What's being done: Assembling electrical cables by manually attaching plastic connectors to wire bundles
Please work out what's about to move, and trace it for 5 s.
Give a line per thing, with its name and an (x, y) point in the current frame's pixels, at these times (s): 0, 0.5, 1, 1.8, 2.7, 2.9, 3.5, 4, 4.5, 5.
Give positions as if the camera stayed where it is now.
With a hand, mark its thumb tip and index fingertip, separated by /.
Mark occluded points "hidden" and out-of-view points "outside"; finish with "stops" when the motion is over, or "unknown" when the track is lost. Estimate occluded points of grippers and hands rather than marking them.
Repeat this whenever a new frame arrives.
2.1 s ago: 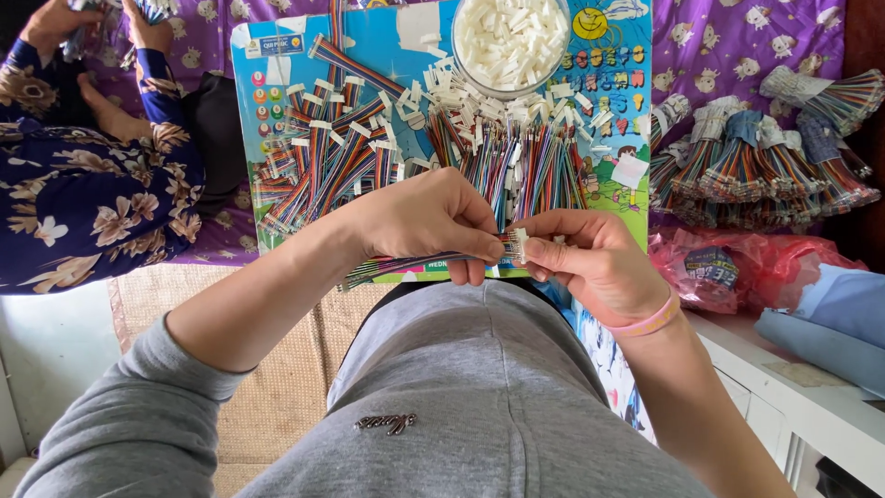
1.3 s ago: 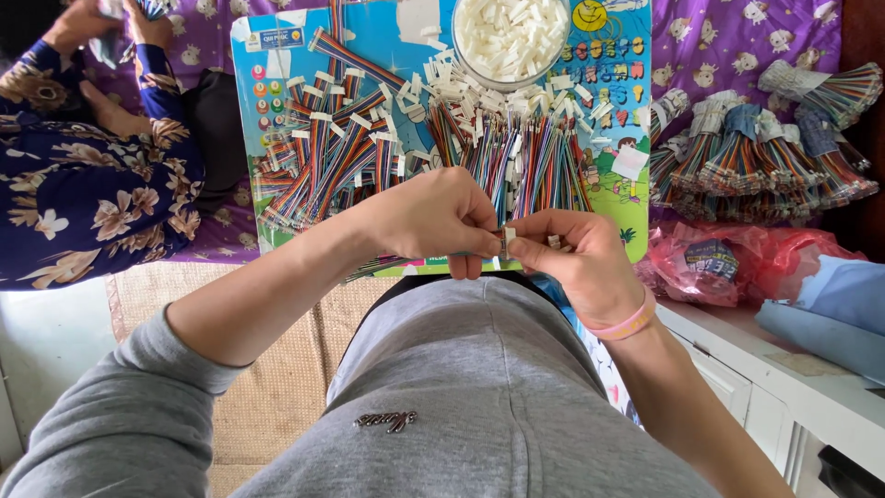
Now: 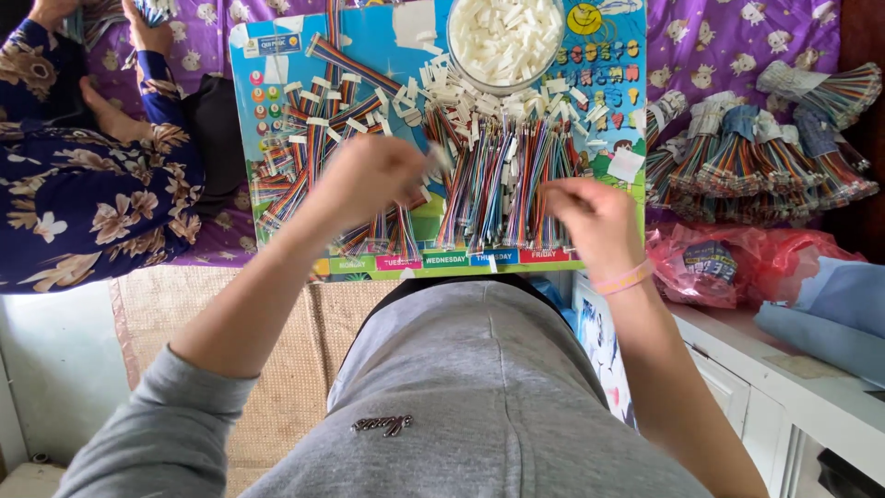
multicolored ribbon cable: (380, 187) (323, 164) stops
white plastic connector: (438, 158) (343, 106) stops
multicolored ribbon cable: hidden (525, 182) (512, 161) (510, 149) (474, 234) (476, 240) (469, 241) (465, 244) (459, 227) (452, 241)
left hand: (417, 164)/(428, 182) (484, 213)/(482, 213) (532, 206)/(531, 212) (524, 179)/(532, 187) (526, 198)/(523, 214) (524, 205)/(522, 222) (503, 199)/(499, 222) (514, 206)/(515, 226) (503, 187)/(507, 199) (500, 229)/(505, 233)
right hand: (545, 192)/(540, 186) (509, 233)/(524, 235) (544, 202)/(524, 247) (508, 236)/(518, 268) (542, 169)/(521, 185) (541, 178)/(520, 174) (533, 176)/(517, 176) (525, 169)/(511, 176) (538, 156)/(519, 153) (522, 195)/(510, 165)

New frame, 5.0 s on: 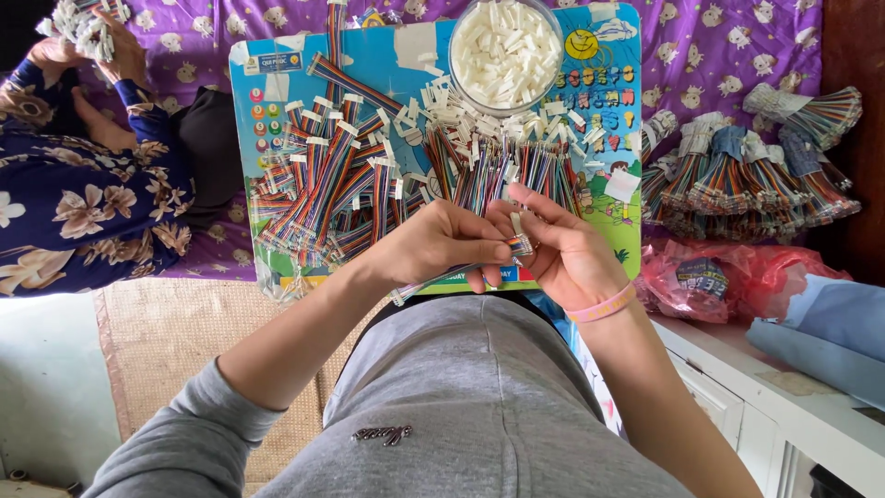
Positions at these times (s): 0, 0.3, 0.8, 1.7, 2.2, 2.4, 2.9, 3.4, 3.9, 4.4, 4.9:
multicolored ribbon cable: (459, 268) (454, 264) (423, 258) (418, 262) (420, 264) (420, 264) (428, 262) (429, 260) (429, 260) (435, 260) (437, 258)
white plastic connector: (517, 223) (523, 221) (512, 242) (512, 250) (511, 250) (509, 252) (513, 248) (512, 249) (514, 245) (511, 250) (515, 243)
white plastic connector: hidden (508, 221) hidden hidden hidden hidden (559, 256) (554, 254) stops
left hand: (507, 257)/(511, 261) (501, 252)/(507, 256) (486, 257)/(487, 263) (487, 262)/(490, 266) (487, 261)/(491, 268) (486, 265)/(490, 272) (494, 255)/(495, 272) (488, 248)/(486, 273) (499, 250)/(499, 276) (487, 240)/(475, 259) (497, 243)/(489, 267)
right hand: (526, 221)/(514, 191) (512, 239)/(500, 204) (523, 246)/(511, 230) (524, 252)/(507, 238) (519, 257)/(508, 242) (514, 256)/(507, 248) (511, 256)/(514, 250) (511, 252)/(510, 246) (512, 253)/(512, 248) (512, 256)/(511, 250) (517, 244)/(513, 241)

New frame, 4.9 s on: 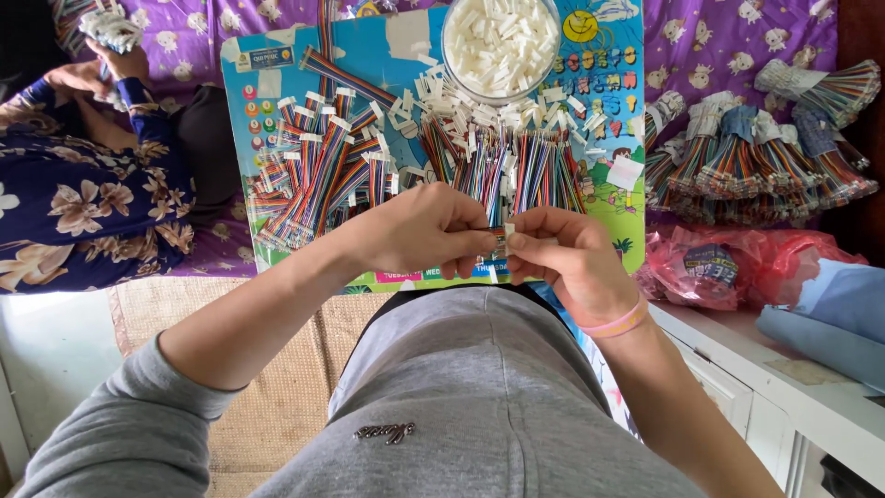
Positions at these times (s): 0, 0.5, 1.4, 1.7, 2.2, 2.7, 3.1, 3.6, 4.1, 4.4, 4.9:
multicolored ribbon cable: (429, 256) (421, 262) (432, 266) (430, 270) (445, 255) (467, 233) (458, 233) (422, 175) (477, 146) (483, 139) (459, 171)
white plastic connector: (509, 238) (500, 248) (508, 252) (501, 254) (518, 211) (526, 190) (512, 189) (398, 99) (463, 45) (467, 55) (434, 73)
left hand: (488, 240)/(481, 265) (477, 256)/(469, 278) (482, 247)/(492, 270) (478, 249)/(486, 273) (480, 233)/(491, 256) (484, 217)/(489, 233) (470, 216)/(475, 235) (421, 143)/(431, 143) (462, 168)/(466, 157) (500, 195)/(500, 175) (466, 111)/(477, 121)
right hand: (511, 239)/(507, 236) (500, 247)/(495, 244) (508, 255)/(505, 246) (500, 257)/(501, 250) (528, 219)/(521, 218) (500, 216)/(509, 229) (490, 217)/(496, 229) (566, 173)/(504, 183) (488, 218)/(490, 225) (494, 211)/(488, 219) (479, 244)/(481, 256)

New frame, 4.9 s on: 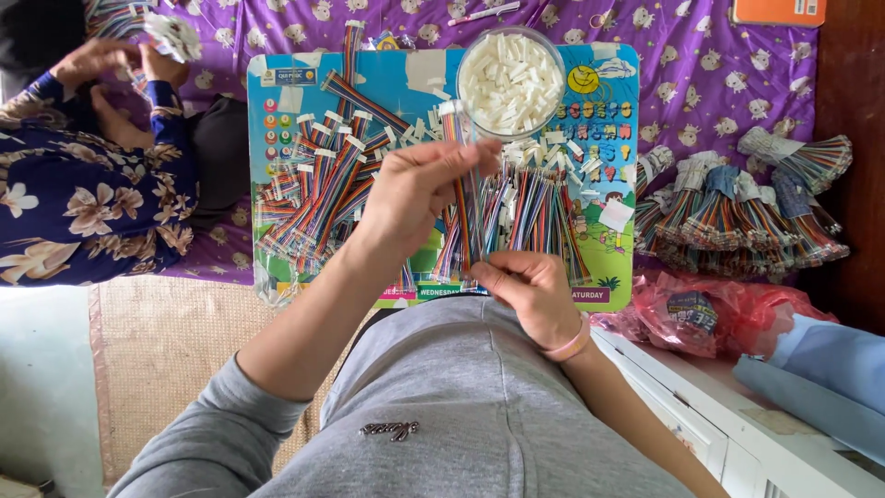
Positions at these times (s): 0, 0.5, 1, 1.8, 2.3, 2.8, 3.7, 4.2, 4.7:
multicolored ribbon cable: (465, 196) (488, 234) (485, 226) (472, 233) (450, 253) (445, 256) stops
white plastic connector: (451, 108) (514, 178) (515, 188) (515, 189) hidden hidden hidden (503, 204) (499, 201)
left hand: (477, 144)/(486, 153) (514, 234)/(517, 235) (516, 240)/(511, 235) (496, 232)/(492, 233) (489, 229)/(496, 240) (485, 233)/(495, 241) (485, 228)/(496, 241) (492, 235)/(499, 241) (488, 238)/(493, 241)
right hand: (477, 267)/(478, 278) (550, 190)/(526, 187) (524, 214)/(512, 212) (518, 205)/(505, 218) (515, 197)/(487, 212) (510, 213)/(499, 223) (514, 211)/(500, 230) (511, 213)/(502, 229) (513, 214)/(492, 226)

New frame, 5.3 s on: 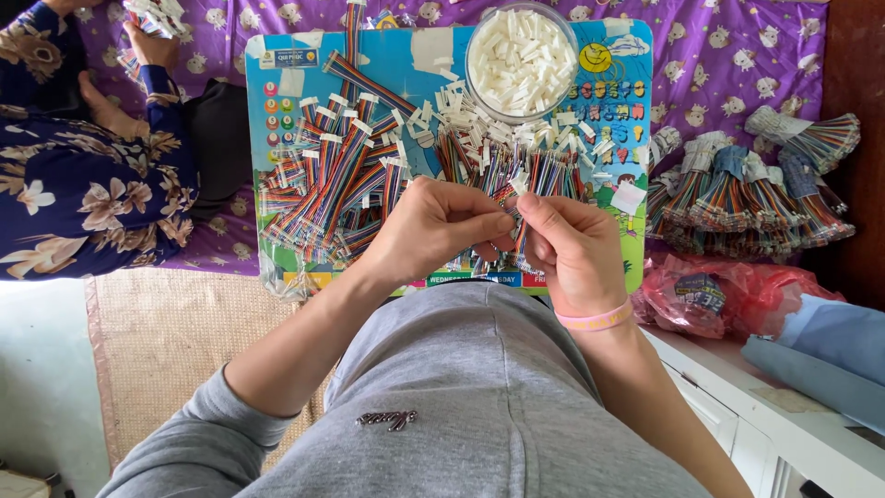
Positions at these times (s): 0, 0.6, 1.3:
multicolored ribbon cable: (477, 228) (470, 202) (465, 199)
white plastic connector: (519, 185) (503, 170) (493, 167)

